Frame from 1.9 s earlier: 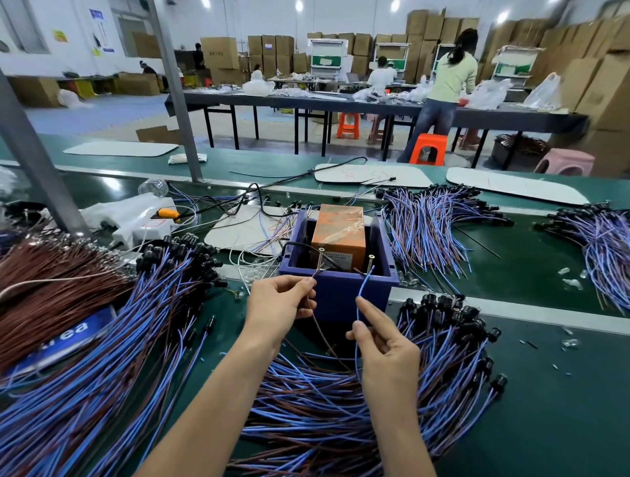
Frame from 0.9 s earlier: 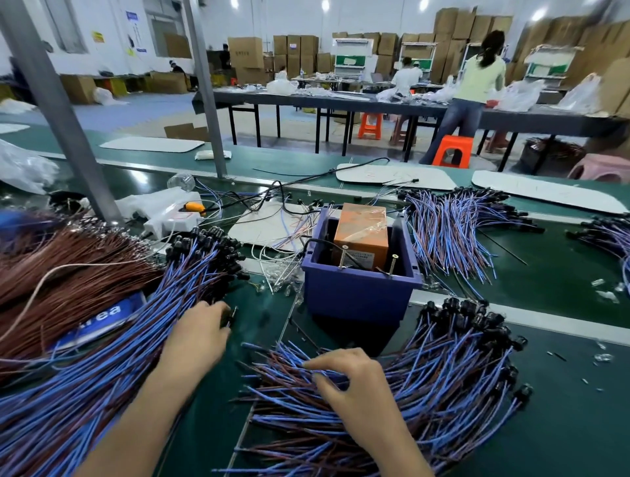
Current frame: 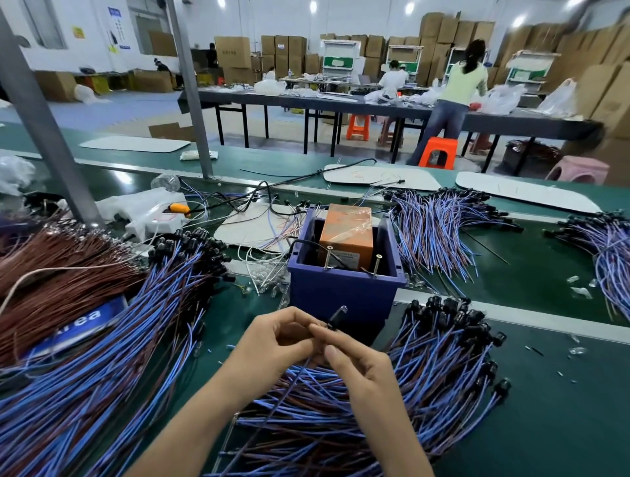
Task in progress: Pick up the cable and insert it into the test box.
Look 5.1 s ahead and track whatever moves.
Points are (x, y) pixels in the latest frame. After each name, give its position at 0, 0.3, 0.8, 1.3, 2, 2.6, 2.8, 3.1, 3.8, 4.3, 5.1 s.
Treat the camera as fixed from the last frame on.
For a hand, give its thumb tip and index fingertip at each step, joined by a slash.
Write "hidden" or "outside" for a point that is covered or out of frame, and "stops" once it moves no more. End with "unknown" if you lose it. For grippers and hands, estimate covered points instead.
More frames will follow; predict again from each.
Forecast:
blue and brown cable with black bulb socket: (287, 390) (321, 352) (335, 354) (362, 365) (368, 406) (350, 382) (349, 383) (351, 382) (353, 381) (352, 382) (364, 359)
left hand: (316, 345)/(325, 331) (297, 360)/(308, 343) (261, 344)/(262, 338) (333, 316)/(341, 313) (335, 294)/(336, 304) (320, 275)/(333, 286) (323, 272)/(335, 283) (325, 269)/(337, 279) (327, 268)/(339, 278) (329, 269)/(341, 279) (214, 331)/(219, 320)
right hand: (324, 347)/(308, 327) (390, 326)/(387, 312) (414, 337)/(444, 293) (339, 331)/(333, 327) (400, 325)/(392, 314) (368, 335)/(375, 302) (362, 336)/(368, 303) (363, 338)/(364, 304) (367, 334)/(363, 298) (367, 335)/(362, 299) (382, 333)/(381, 297)

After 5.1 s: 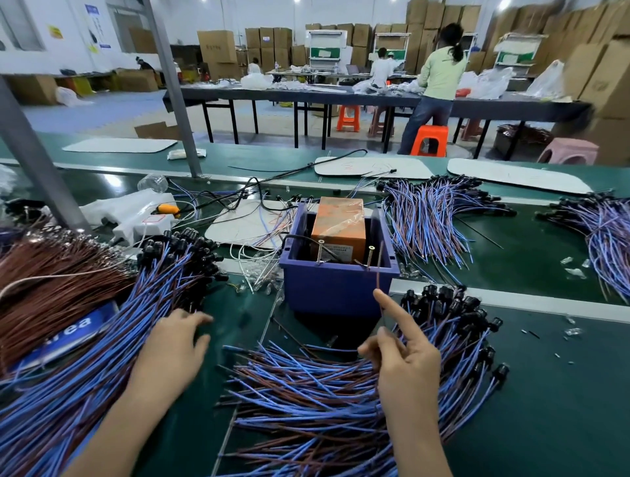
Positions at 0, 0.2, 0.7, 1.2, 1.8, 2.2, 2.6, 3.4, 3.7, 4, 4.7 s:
blue and brown cable with black bulb socket: (156, 408) (156, 410) (174, 378) (288, 365) (342, 369) (359, 361) (359, 358) (358, 350) (358, 352) (362, 349) (364, 348)
left hand: (209, 332)/(214, 320) (196, 342)/(198, 323) (231, 310)/(235, 291) (320, 333)/(345, 298) (228, 377)/(226, 365) (303, 309)/(299, 304) (331, 299)/(338, 297) (320, 277)/(330, 277) (326, 278)/(336, 276) stops
right hand: (378, 326)/(376, 290) (361, 336)/(337, 319) (334, 341)/(311, 337) (349, 327)/(327, 308) (430, 333)/(446, 294) (328, 331)/(324, 307) (345, 326)/(330, 313) (361, 320)/(354, 293) (361, 325)/(350, 297) (366, 318)/(354, 293) (365, 310)/(347, 296)

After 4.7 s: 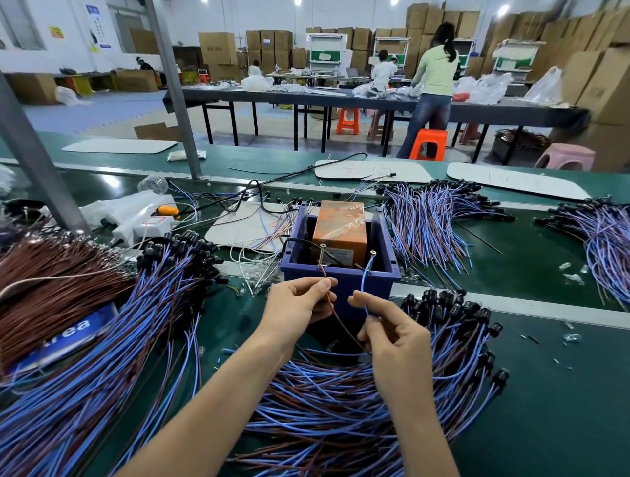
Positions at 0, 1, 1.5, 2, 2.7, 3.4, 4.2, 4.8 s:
blue and brown cable with black bulb socket: (366, 354) (366, 355) (364, 354) (366, 352) (370, 352) (371, 346) (366, 371) hidden
left hand: (328, 281)/(339, 280) (324, 282)/(337, 283) (320, 280)/(333, 282) (319, 276)/(331, 279) (317, 276)/(328, 280) (316, 271)/(323, 280) (261, 339)/(281, 342) (194, 350)/(203, 320)
right hand: (366, 315)/(349, 301) (404, 268)/(388, 267) (382, 256)/(381, 257) (386, 255)/(380, 257) (395, 260)/(390, 261) (389, 262)/(384, 263) (308, 341)/(308, 366) (289, 368)/(281, 374)

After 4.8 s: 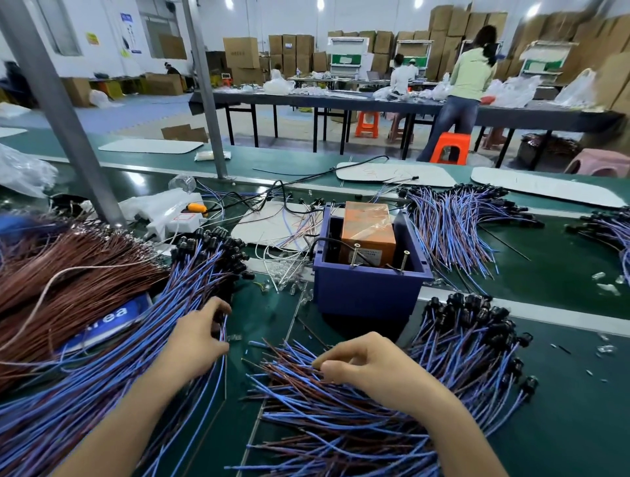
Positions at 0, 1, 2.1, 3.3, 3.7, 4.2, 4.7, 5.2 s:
blue and brown cable with black bulb socket: (197, 386) (377, 345) (394, 351) (378, 359) hidden hidden hidden hidden
blue and brown cable with black bulb socket: hidden hidden hidden hidden (209, 380) (319, 338) (382, 352) (369, 353)
left hand: (223, 341)/(231, 312) (287, 332)/(289, 330) (355, 271)/(365, 275) (307, 295)/(315, 298) (225, 336)/(227, 317) (330, 332)/(320, 328) (286, 340)/(287, 334) (352, 292)/(352, 289)
right hand: (317, 362)/(309, 367) (465, 288)/(480, 269) (422, 288)/(415, 282) (364, 321)/(356, 317) (334, 341)/(327, 345) (372, 313)/(364, 308) (463, 320)/(467, 305) (349, 309)/(343, 308)

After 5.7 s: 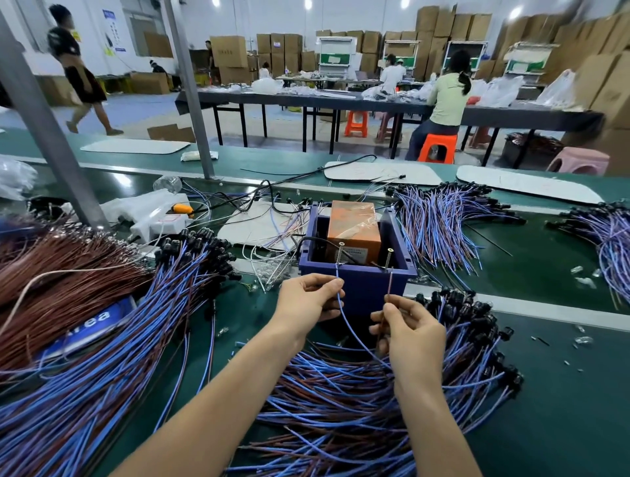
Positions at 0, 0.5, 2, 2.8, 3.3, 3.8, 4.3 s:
blue and brown cable with black bulb socket: (384, 364) (385, 358) (383, 352) (380, 356) (372, 364) (380, 347) (380, 348)
left hand: (343, 280)/(344, 283) (340, 276)/(343, 278) (339, 256)/(340, 252) (338, 259)/(335, 260) (335, 273)/(345, 269) (334, 257)/(339, 253) (334, 256)/(337, 256)
right hand: (388, 305)/(382, 299) (388, 297)/(381, 290) (391, 257)/(388, 252) (398, 260)/(392, 251) (397, 261)/(393, 255) stops

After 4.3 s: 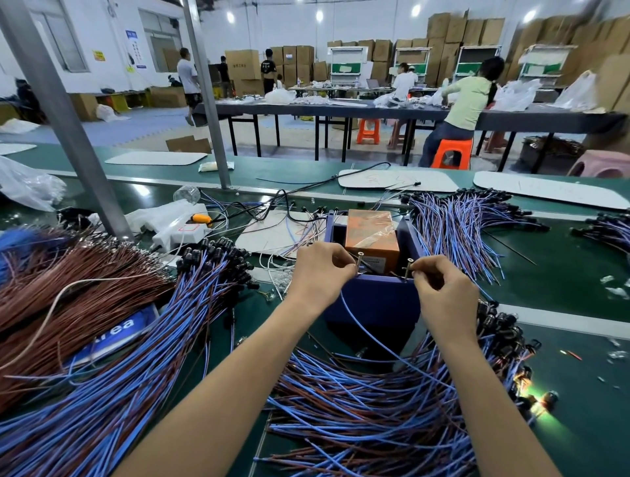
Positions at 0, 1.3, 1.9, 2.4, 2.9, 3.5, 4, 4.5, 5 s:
blue and brown cable with black bulb socket: (232, 350) (214, 368) (371, 359) (383, 357) (399, 341) (408, 345) (406, 348) (411, 343) (411, 352)
left hand: (352, 265)/(355, 265) (240, 345)/(237, 327) (297, 366)/(298, 375) (319, 353)/(314, 346) (365, 285)/(372, 283) (350, 281)/(351, 284) (348, 290)/(351, 298) (336, 274)/(339, 281) (342, 280)/(345, 288)
right hand: (416, 272)/(410, 267) (306, 341)/(296, 356) (433, 294)/(415, 309) (454, 316)/(473, 335) (361, 295)/(357, 300) (415, 273)/(411, 275) (416, 270)/(413, 271) (419, 271)/(415, 272) (414, 270)/(412, 271)

